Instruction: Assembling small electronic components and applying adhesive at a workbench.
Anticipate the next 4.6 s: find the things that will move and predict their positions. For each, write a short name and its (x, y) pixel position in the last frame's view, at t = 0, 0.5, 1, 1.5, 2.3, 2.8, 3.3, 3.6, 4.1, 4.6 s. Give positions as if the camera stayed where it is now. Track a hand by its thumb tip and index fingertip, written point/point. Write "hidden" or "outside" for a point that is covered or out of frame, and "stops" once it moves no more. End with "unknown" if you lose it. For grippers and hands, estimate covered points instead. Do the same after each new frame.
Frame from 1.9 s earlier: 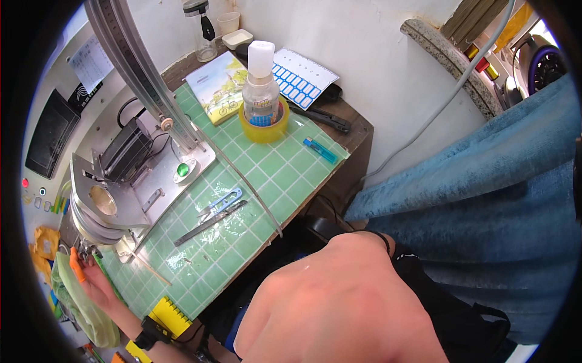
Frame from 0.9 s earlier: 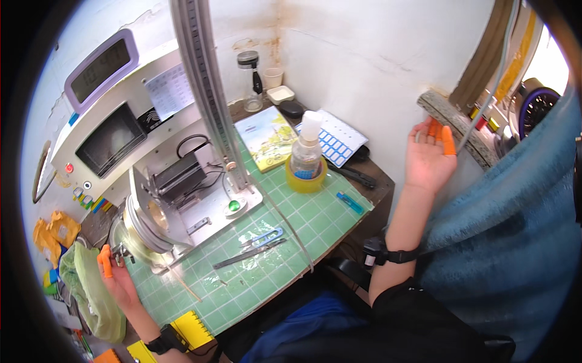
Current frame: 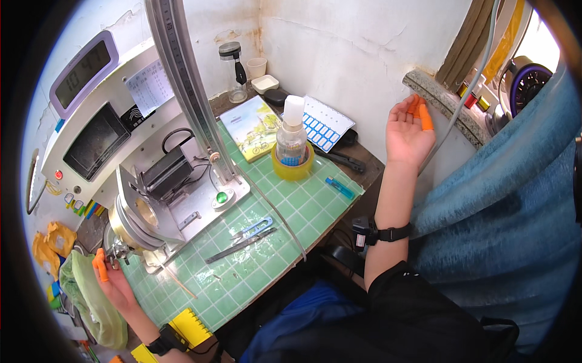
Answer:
right hand: (425, 108)/(421, 100) (419, 107)/(420, 98) (457, 142)/(470, 123) (460, 170)/(475, 147) (443, 219)/(459, 159) (424, 251)/(453, 197) (420, 251)/(434, 218) (288, 270)/(271, 250) (253, 233)/(240, 223) (268, 223)/(251, 216)

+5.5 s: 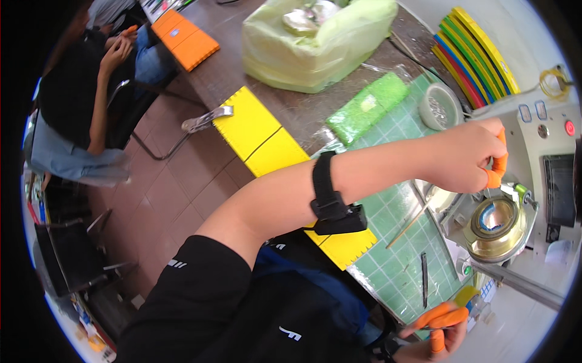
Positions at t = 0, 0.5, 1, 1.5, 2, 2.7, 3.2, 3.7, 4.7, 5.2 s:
blue thread snips: (431, 328) (466, 242) (467, 209) (463, 204) (422, 305) (448, 289) (441, 287) (433, 284) stops
left hand: (489, 183)/(487, 177) (476, 177)/(478, 170) (474, 175)/(478, 168) (476, 172)/(480, 165) (496, 164)/(499, 156) (355, 136)/(358, 121) (441, 144)/(458, 131) (453, 173)/(468, 157) (476, 187)/(476, 174) (464, 212)/(474, 206)
right hand: (434, 329)/(434, 307) (478, 239)/(433, 234) (472, 209)/(461, 209) (468, 207)/(457, 204) (439, 304)/(416, 292) (444, 283)/(448, 275) (427, 277)/(437, 259) (477, 199)/(475, 183) (476, 193)/(476, 178) (467, 210)/(470, 193)

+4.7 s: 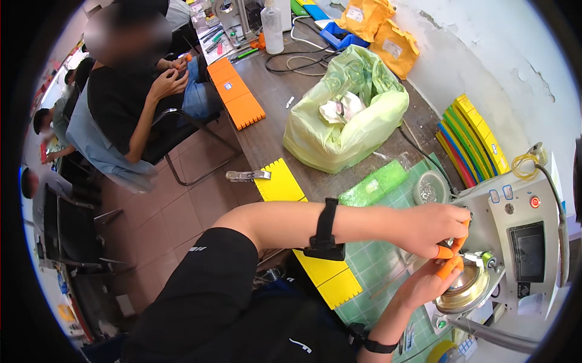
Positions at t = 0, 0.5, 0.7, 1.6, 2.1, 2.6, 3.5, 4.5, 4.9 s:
black metal tweezers: (402, 341) (402, 341) (402, 341) (402, 341) (402, 341) (402, 341) (402, 341) (388, 334) (486, 343)
white needle-tip glue bottle: outside outside outside outside (496, 309) (496, 307) outside hidden hidden
left hand: (447, 258)/(448, 248) (434, 276)/(443, 272) (428, 275)/(436, 271) (436, 268)/(441, 264) (437, 271)/(442, 262) (438, 274)/(446, 265) (418, 237)/(438, 225) (440, 269)/(444, 264) (441, 268)/(447, 264)
right hand: (453, 263)/(456, 251) (442, 276)/(448, 263) (430, 282)/(429, 266) unknown

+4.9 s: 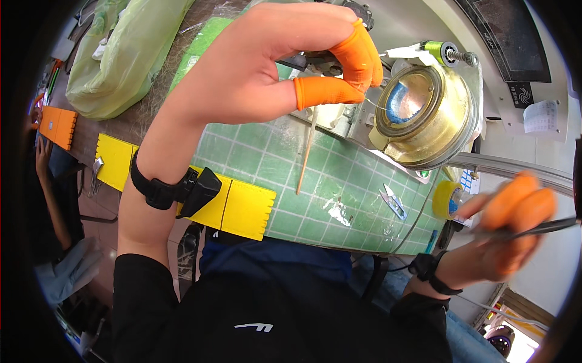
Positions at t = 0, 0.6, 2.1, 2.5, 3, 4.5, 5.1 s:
black metal tweezers: (532, 231) (479, 145) (371, 217) stops
thin wire piece: (374, 103) (370, 105) hidden hidden hidden (376, 303) (391, 282)
left hand: (353, 100)/(355, 86) (357, 99)/(355, 83) (346, 111)/(356, 95) (351, 86)/(366, 65) (72, 316)/(69, 317) (353, 325)/(362, 308) (162, 114)/(179, 83)
right hand: (511, 243)/(518, 189) (442, 131)/(449, 100) (460, 161)/(476, 163) (461, 195)/(469, 192) (487, 209)/(499, 202) (378, 304)/(400, 292) (388, 284)/(410, 271)

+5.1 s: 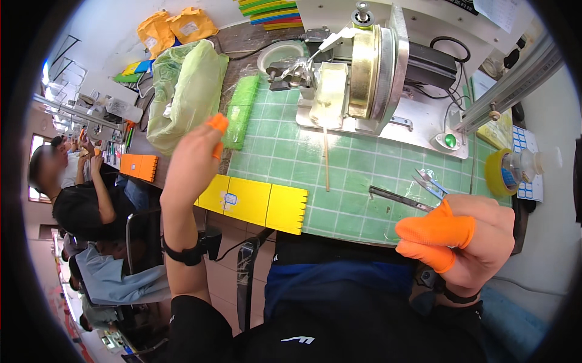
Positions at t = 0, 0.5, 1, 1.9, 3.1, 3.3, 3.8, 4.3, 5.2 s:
thin wire piece: (391, 244) (363, 260) (355, 271) (369, 286) (352, 280) (353, 275) (360, 262) (351, 273) (354, 267)
left hand: (214, 144)/(223, 123) (183, 197)/(187, 172) (295, 285)/(278, 241) (349, 288)/(343, 261) (333, 296)/(329, 243) (342, 290)/(335, 240) (344, 282)/(350, 256) (347, 288)/(327, 253) (341, 270)/(328, 254)
right hand: (395, 252)/(408, 224) (374, 266)/(381, 245) (357, 282)/(366, 258) (361, 299)/(376, 255) (357, 292)/(362, 268) (357, 280)/(362, 266) (364, 264)/(366, 241) (345, 278)/(360, 256) (347, 275)/(357, 244)

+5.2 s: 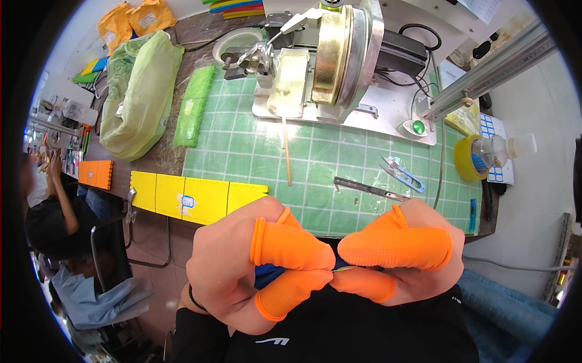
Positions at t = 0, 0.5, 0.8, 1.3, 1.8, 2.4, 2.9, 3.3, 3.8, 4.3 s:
white needle-tip glue bottle: (520, 147) (520, 147) (520, 147) (520, 147) (520, 147) (520, 147) (519, 148) (566, 197) (506, 181) (498, 177)
thin wire piece: (340, 270) (350, 280) (354, 286) (349, 278) (343, 282) (366, 273) (346, 260) (377, 270) (387, 261) (390, 262)
left hand: (326, 274)/(309, 258) (336, 282)/(334, 267) (337, 291)/(334, 268) (338, 282)/(333, 259) (340, 283)/(324, 257) (342, 293)/(322, 263) (339, 279)/(312, 241) (348, 282)/(348, 271) (357, 275)/(363, 254) (357, 292)/(361, 251)
right hand: (332, 278)/(342, 245) (345, 288)/(353, 258) (345, 300)/(356, 268) (343, 288)/(356, 255) (340, 289)/(344, 261) (539, 241)/(556, 155) (526, 143)/(531, 135) (577, 204)/(576, 177) (552, 199)/(492, 160) (545, 184)/(472, 159)

